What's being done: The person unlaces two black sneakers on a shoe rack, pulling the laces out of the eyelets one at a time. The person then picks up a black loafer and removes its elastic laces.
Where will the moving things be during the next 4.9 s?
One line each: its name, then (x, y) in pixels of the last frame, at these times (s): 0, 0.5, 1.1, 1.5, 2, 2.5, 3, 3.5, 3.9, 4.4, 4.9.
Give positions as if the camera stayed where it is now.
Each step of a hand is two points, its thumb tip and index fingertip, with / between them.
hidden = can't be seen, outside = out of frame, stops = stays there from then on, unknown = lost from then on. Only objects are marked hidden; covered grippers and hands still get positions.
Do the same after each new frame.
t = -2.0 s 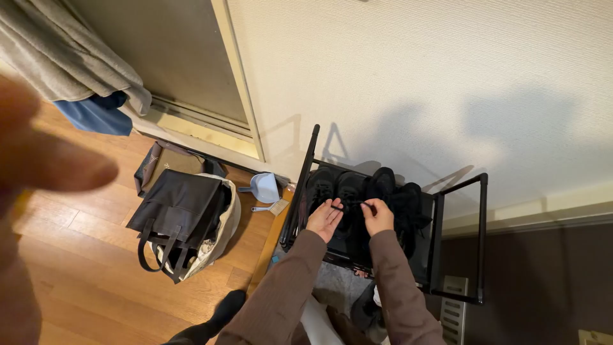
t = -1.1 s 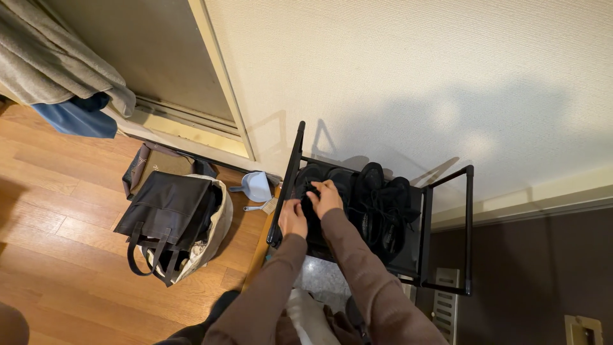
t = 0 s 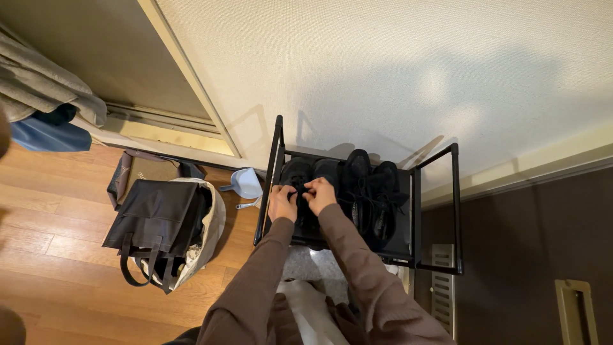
black sneaker: (328, 173) (328, 173) (328, 173) (332, 190) (395, 163) (373, 166) (370, 202) (374, 228) (364, 263) hidden hidden
black shoelace: (323, 184) (323, 184) (323, 184) (323, 184) (354, 168) (355, 164) (386, 176) (358, 179) (353, 181) (354, 187) (351, 198)
left hand: (296, 194)/(294, 190) (277, 180)/(277, 177) (297, 193)/(296, 190) (316, 207)/(311, 190) (344, 193)/(345, 185) (326, 175)/(344, 169) (323, 186)/(352, 179) (312, 199)/(360, 178) (299, 194)/(351, 177) (306, 205)/(354, 196) (296, 206)/(352, 184)
right hand: (307, 193)/(306, 186) (326, 189)/(328, 187) (331, 207)/(335, 195) (334, 203)/(340, 193) (362, 190)/(372, 186) (360, 196)/(372, 188) (403, 196)/(408, 187) (356, 198)/(355, 190) (363, 213)/(363, 208) (345, 205)/(355, 201) (351, 219)/(354, 215)

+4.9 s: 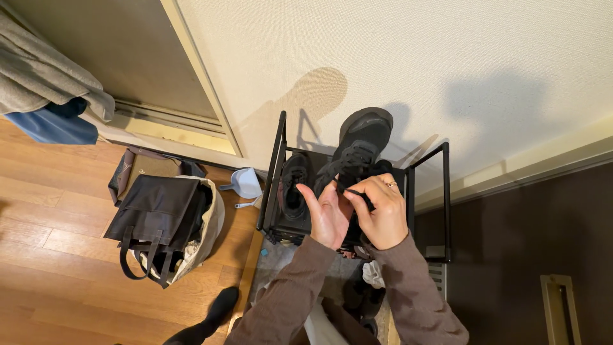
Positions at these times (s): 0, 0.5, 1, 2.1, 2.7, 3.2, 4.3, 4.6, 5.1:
black sneaker: (357, 151) (360, 156) (348, 156) (354, 160) (354, 164) (346, 160) (340, 176) (349, 174) (347, 166)
black shoelace: (348, 182) (338, 200) (350, 211) (365, 206) (355, 183) (342, 173) (352, 176) (360, 189) (366, 176)
left hand: (298, 186)/(349, 170) (299, 180)/(352, 171) (293, 177)/(341, 165) (328, 180)/(341, 177) (340, 197)/(338, 181) (345, 197)/(345, 178) (340, 195)/(339, 184) stops
right hand: (348, 196)/(351, 192) (348, 223)/(344, 222) (345, 265)/(346, 268) (365, 230)/(383, 225) (369, 191)/(368, 182) (342, 175)/(350, 173) (355, 164)/(359, 159) (352, 196)/(358, 195) (371, 190)/(354, 183)

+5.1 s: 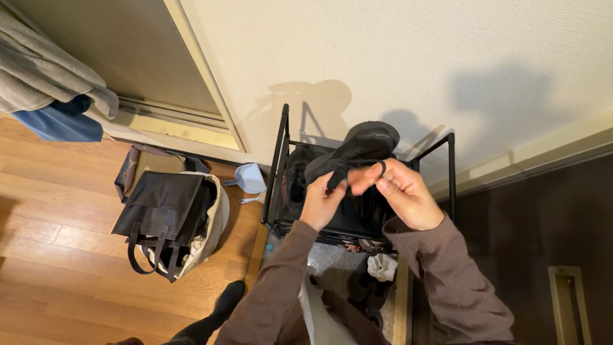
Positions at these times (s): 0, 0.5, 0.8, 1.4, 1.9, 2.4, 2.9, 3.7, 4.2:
black sneaker: (352, 156) (361, 178) (357, 187) (366, 189) (369, 168) (359, 168) (359, 147) (349, 136) (350, 141)
black shoelace: (372, 165) (389, 185) (376, 156) (373, 178) (352, 184) (348, 183) (346, 168) (350, 166) (402, 195)
left hand: (344, 184)/(347, 178) (351, 194)/(350, 188) (363, 203)/(357, 191) (356, 217)/(351, 203) (333, 189)/(349, 191) (327, 183)/(345, 189) (328, 164)/(350, 168) (320, 158)/(343, 151) (319, 160)/(342, 153)
right hand: (377, 179)/(359, 172) (424, 167)/(395, 148) (390, 161)/(370, 151) (398, 155)/(387, 157) (359, 189)/(366, 183) (352, 208)/(370, 203) (339, 178)/(350, 181) (372, 185)/(365, 183) (539, 245)/(480, 254)

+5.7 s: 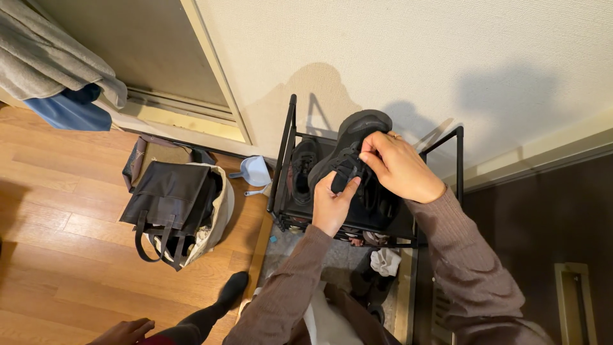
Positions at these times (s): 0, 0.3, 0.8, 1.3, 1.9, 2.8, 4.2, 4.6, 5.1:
black sneaker: (349, 153) (352, 151) (351, 151) (351, 152) (355, 148) (349, 152) (364, 160) (352, 171) (354, 166)
black shoelace: (355, 158) (357, 154) (353, 152) (350, 151) (354, 148) (349, 149) (377, 104) (350, 122) (350, 144)
left hand: (358, 179)/(357, 180) (361, 177)/(361, 173) (359, 177)/(357, 173) (361, 173)/(357, 173) (359, 174)/(358, 171) (355, 176)/(355, 171) (362, 189)/(362, 178) (354, 188)/(355, 181) (354, 191)/(354, 185)
right hand: (365, 157)/(368, 152) (363, 152)/(367, 148) (360, 147)/(363, 139) (367, 141)/(354, 131) (374, 136)/(353, 125) (358, 142)/(355, 137) (391, 73)/(391, 71) (359, 156)/(340, 156) (359, 125)/(352, 122)

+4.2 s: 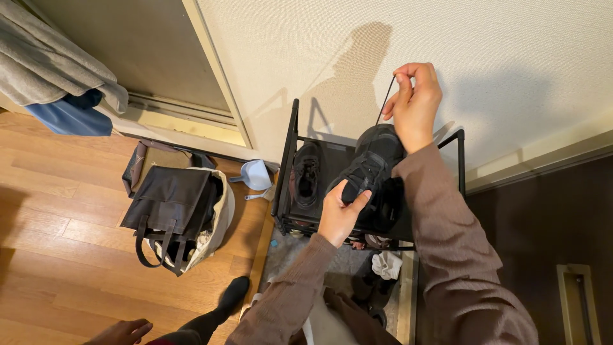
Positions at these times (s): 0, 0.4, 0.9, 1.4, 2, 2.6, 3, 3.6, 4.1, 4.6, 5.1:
black sneaker: (370, 165) (358, 176) (360, 171) (375, 172) (362, 179) (361, 168) (365, 163) (365, 161) (349, 142) (370, 147) (373, 143)
black shoelace: (383, 110) (357, 128) (356, 149) (392, 111) (459, 146) (397, 183) (365, 187) (366, 181) (343, 193) (353, 205) (358, 204)
left hand: (369, 193)/(368, 183) (360, 193)/(360, 186) (360, 196)/(360, 189) (373, 201)/(371, 194) (361, 208)/(358, 204) (346, 195)/(353, 186) (327, 195)/(360, 178) (366, 202)/(368, 186) (362, 185)/(357, 181) (381, 187)/(376, 166) (382, 186)/(377, 168)
right hand: (397, 79)/(396, 78) (366, 161)/(346, 161) (365, 131)/(358, 127) (424, 53)/(419, 58) (542, 83)/(538, 81) (420, 195)/(423, 186) (365, 207)/(369, 197) (361, 195)/(364, 193) (350, 212)/(345, 209) (348, 232)/(337, 222) (358, 219)/(349, 211)

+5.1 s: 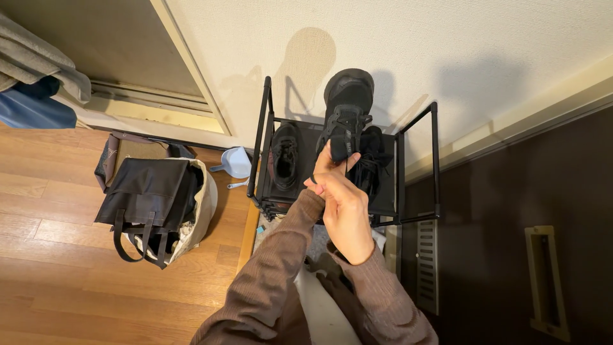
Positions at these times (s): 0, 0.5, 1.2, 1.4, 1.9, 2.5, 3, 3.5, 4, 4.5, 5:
black sneaker: (345, 115) (337, 114) (333, 115) (339, 114) (343, 114) (342, 114) (334, 123) (337, 123) (339, 125) (339, 126) (332, 125)
black shoelace: (326, 171) (337, 150) (335, 134) (348, 135) (348, 131) (343, 129) (362, 143) (344, 145) (378, 151) (349, 147) (365, 146)
left hand: (356, 157)/(350, 139) (350, 157)/(343, 136) (333, 151)/(334, 136) (337, 148)/(339, 136) (341, 150)/(343, 136) (339, 149)/(341, 136) (334, 156)/(335, 146) (335, 154)/(337, 144) (337, 156)/(338, 146) (337, 157)/(338, 147) (328, 154)/(329, 140)
right hand: (327, 186)/(317, 178) (325, 196)/(315, 188) (343, 139)/(346, 133) (360, 137)/(364, 134) (360, 136)/(358, 131) (353, 141)/(350, 128) (394, 143)/(396, 137) (354, 149)/(353, 148) (414, 154)/(412, 151) (358, 148)/(359, 148) (389, 160)/(386, 156)

